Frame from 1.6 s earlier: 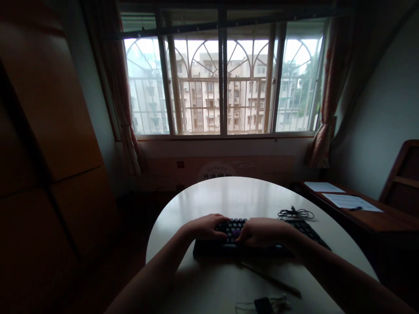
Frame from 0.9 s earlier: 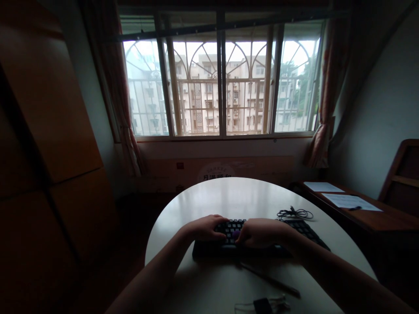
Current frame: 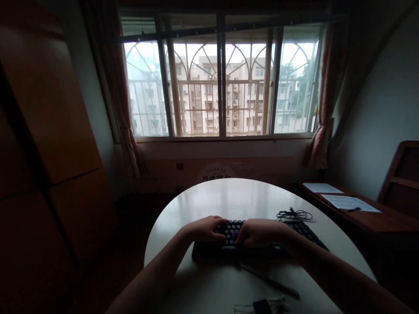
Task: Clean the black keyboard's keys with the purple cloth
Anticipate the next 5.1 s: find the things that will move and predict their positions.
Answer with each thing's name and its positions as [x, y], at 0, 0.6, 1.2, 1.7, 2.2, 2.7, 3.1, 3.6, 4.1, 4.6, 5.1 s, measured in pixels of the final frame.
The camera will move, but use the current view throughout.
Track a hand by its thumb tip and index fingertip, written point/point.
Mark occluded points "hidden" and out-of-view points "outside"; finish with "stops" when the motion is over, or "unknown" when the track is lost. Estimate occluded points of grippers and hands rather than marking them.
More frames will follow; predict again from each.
right hand: [245, 246]/[235, 247] [243, 243]/[236, 244] [243, 241]/[235, 242] [244, 242]/[235, 244] [244, 243]/[234, 246] [243, 243]/[234, 245] [242, 240]/[233, 243] [240, 240]/[233, 242] stops

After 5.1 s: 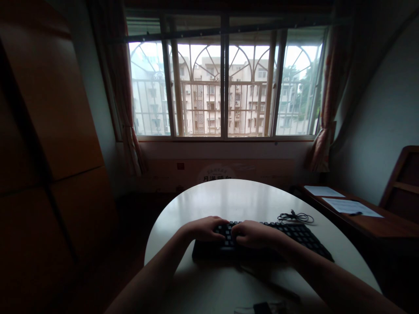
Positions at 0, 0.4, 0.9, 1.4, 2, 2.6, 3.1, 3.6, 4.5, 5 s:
left hand: [223, 241]/[232, 225] [223, 242]/[231, 225] [223, 242]/[231, 225] [223, 242]/[231, 225] [223, 242]/[231, 225] [225, 239]/[232, 222] [234, 242]/[241, 227] [238, 244]/[241, 227] [239, 244]/[245, 225] [239, 244]/[244, 225]
right hand: [239, 241]/[234, 242] [238, 241]/[234, 242] [239, 241]/[234, 242] [240, 241]/[235, 243] [242, 241]/[235, 244] [246, 250]/[239, 251] [251, 250]/[236, 247] [251, 249]/[240, 248] stops

